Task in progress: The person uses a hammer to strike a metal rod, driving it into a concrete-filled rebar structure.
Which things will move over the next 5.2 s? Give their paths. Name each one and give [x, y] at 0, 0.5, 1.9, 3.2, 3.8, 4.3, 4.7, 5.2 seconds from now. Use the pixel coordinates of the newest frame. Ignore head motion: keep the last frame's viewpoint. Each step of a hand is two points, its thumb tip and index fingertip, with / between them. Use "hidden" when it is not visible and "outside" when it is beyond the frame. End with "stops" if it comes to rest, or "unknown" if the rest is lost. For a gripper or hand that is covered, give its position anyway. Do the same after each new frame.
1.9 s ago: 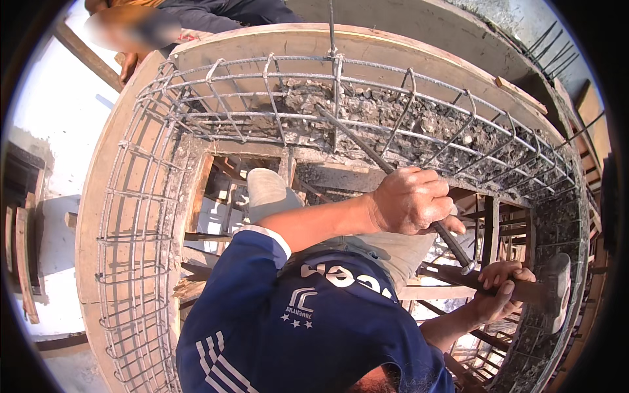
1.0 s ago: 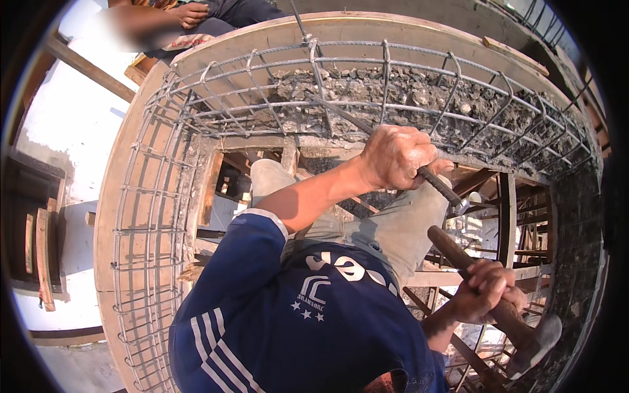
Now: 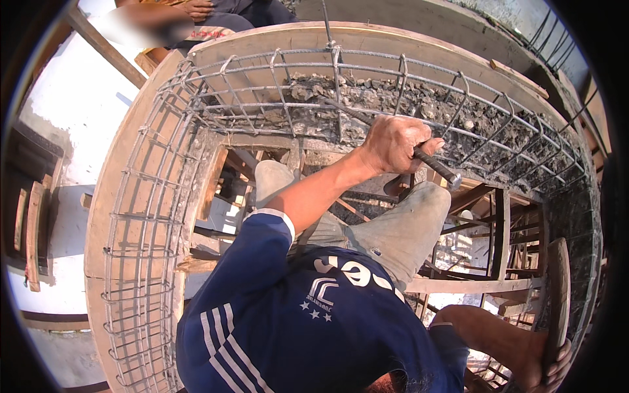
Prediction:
short sledgehammer with wooden handle: [504, 263] [541, 313] [433, 234] [528, 283] [546, 283] [532, 264] [501, 255] [492, 245]
long steel chisel rod: [391, 135] [382, 131] [273, 157] [387, 135] [389, 138] [376, 138] [375, 143] [377, 145]
left hand: [438, 143]/[412, 147] [427, 138]/[402, 142] [303, 168]/[288, 166] [435, 158]/[424, 159] [415, 171]/[414, 157] [423, 177]/[410, 165] [422, 189]/[402, 176] [418, 186]/[403, 179]

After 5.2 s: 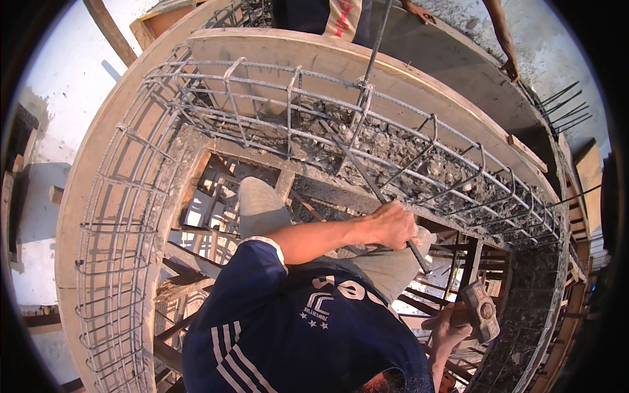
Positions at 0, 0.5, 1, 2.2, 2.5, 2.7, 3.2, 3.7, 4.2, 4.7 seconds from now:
short sledgehammer with wooden handle: [464, 315] [466, 299] [467, 293] [492, 348] [500, 350] [501, 352] [460, 310] [438, 300] [476, 319] [489, 339]
long steel chisel rod: [378, 195] [388, 207] [381, 206] [378, 198] [381, 205] [378, 200] [367, 194] [355, 192] [385, 125] [384, 200]
left hand: [410, 245]/[396, 235] [435, 264]/[412, 247] [425, 265]/[405, 240] [427, 252]/[397, 231] [425, 258]/[395, 236] [422, 253]/[392, 231] [416, 240]/[386, 223] [412, 218]/[382, 207] [449, 114]/[417, 127] [426, 249]/[406, 231]
right hand: [452, 307]/[449, 314] [447, 299]/[454, 298] [445, 289]/[452, 291] [499, 344]/[499, 346] [506, 341]/[505, 346] [507, 346]/[507, 349] [439, 301]/[448, 292] [417, 294]/[438, 282] [456, 297]/[464, 294] [480, 320]/[480, 327]

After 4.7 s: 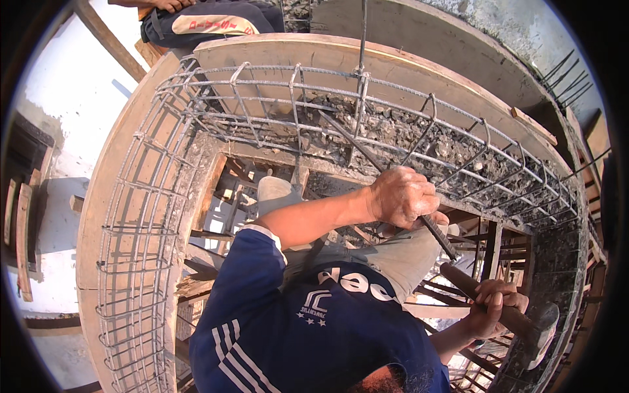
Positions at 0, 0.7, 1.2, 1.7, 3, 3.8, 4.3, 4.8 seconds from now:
short sledgehammer with wooden handle: [511, 316] [464, 320] [401, 257] [431, 266] [454, 253] [446, 244] [447, 226] [432, 235]
long steel chisel rod: [391, 179] [400, 176] [393, 185] [400, 172] [386, 153] [356, 160] [337, 169] [366, 172]
left hand: [438, 225]/[416, 208] [424, 196]/[397, 186] [404, 197]/[386, 189] [408, 191]/[401, 185] [414, 165]/[397, 166] [380, 161]/[367, 167] [390, 178]/[368, 181] [374, 183]/[368, 181]
right hand: [499, 296]/[501, 305] [444, 295]/[450, 296] [403, 273]/[412, 265] [422, 276]/[425, 276] [430, 259]/[434, 262] [425, 257]/[427, 261] [423, 242]/[427, 247] [413, 244]/[420, 231]

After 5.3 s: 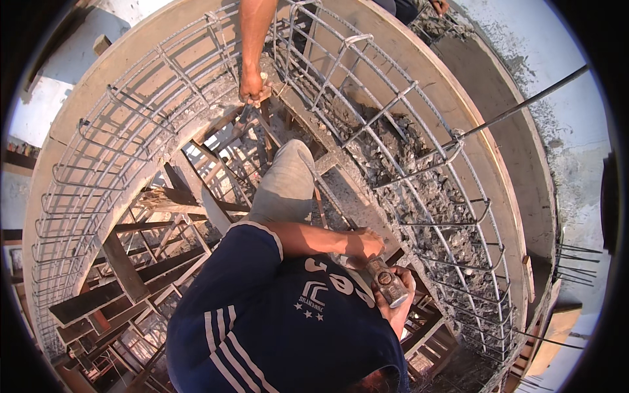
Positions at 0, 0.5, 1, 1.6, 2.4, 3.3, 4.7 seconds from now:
short sledgehammer with wooden handle: [388, 287] [370, 284] [367, 267] [364, 253] [352, 253] [343, 249] [354, 252]
long steel chisel rod: [352, 228] [341, 222] [343, 178] stops
left hand: [364, 262]/[367, 254] [369, 249]/[371, 235] [319, 129]/[310, 112] [321, 128]/[317, 120] [343, 125]/[329, 118] [323, 150]/[319, 132] [311, 115]/[304, 106]
right hand: [377, 282]/[390, 271] [363, 304]/[368, 295] [356, 281]/[357, 278] [355, 268]/[355, 262] [345, 267]/[349, 262] [339, 263]/[343, 261] [346, 265]/[347, 265]

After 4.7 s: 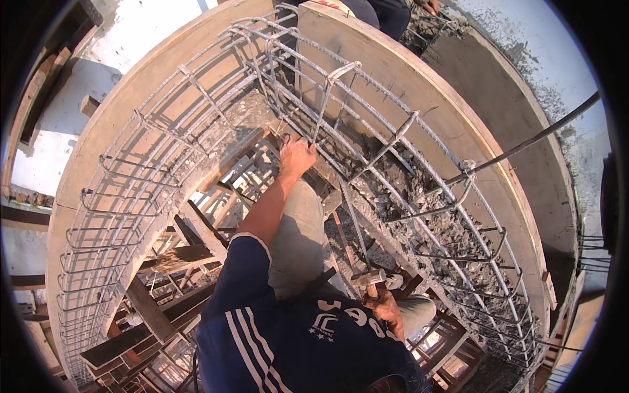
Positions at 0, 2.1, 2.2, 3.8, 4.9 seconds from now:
left hand: [316, 151]/[309, 142] [329, 133]/[315, 119] [329, 133]/[316, 119] [274, 212]/[267, 215] [321, 212]/[305, 191]
right hand: [364, 302]/[366, 301] [371, 274]/[375, 269] [371, 275]/[375, 270] [375, 294]/[381, 286] [373, 298]/[379, 288]

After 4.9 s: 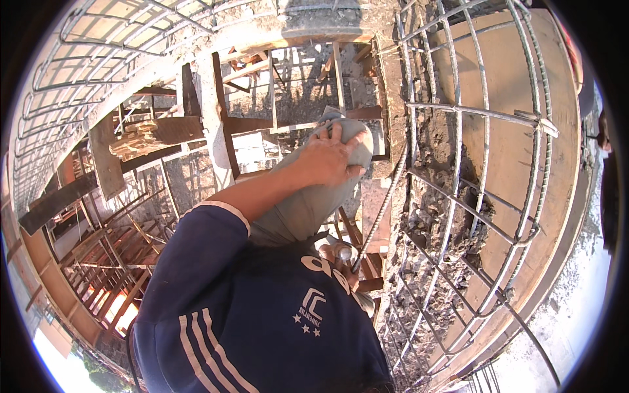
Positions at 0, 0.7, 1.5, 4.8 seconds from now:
short sledgehammer with wooden handle: [340, 255] [338, 259] [370, 341] hidden
long steel chisel rod: [385, 201] [385, 201] [367, 255] [469, 145]
left hand: [360, 172]/[359, 134] [355, 159]/[359, 130] [359, 291]/[366, 275] [519, 214]/[500, 186]
right hand: [332, 267]/[344, 262] [326, 270]/[335, 261] [371, 341]/[365, 330] unknown

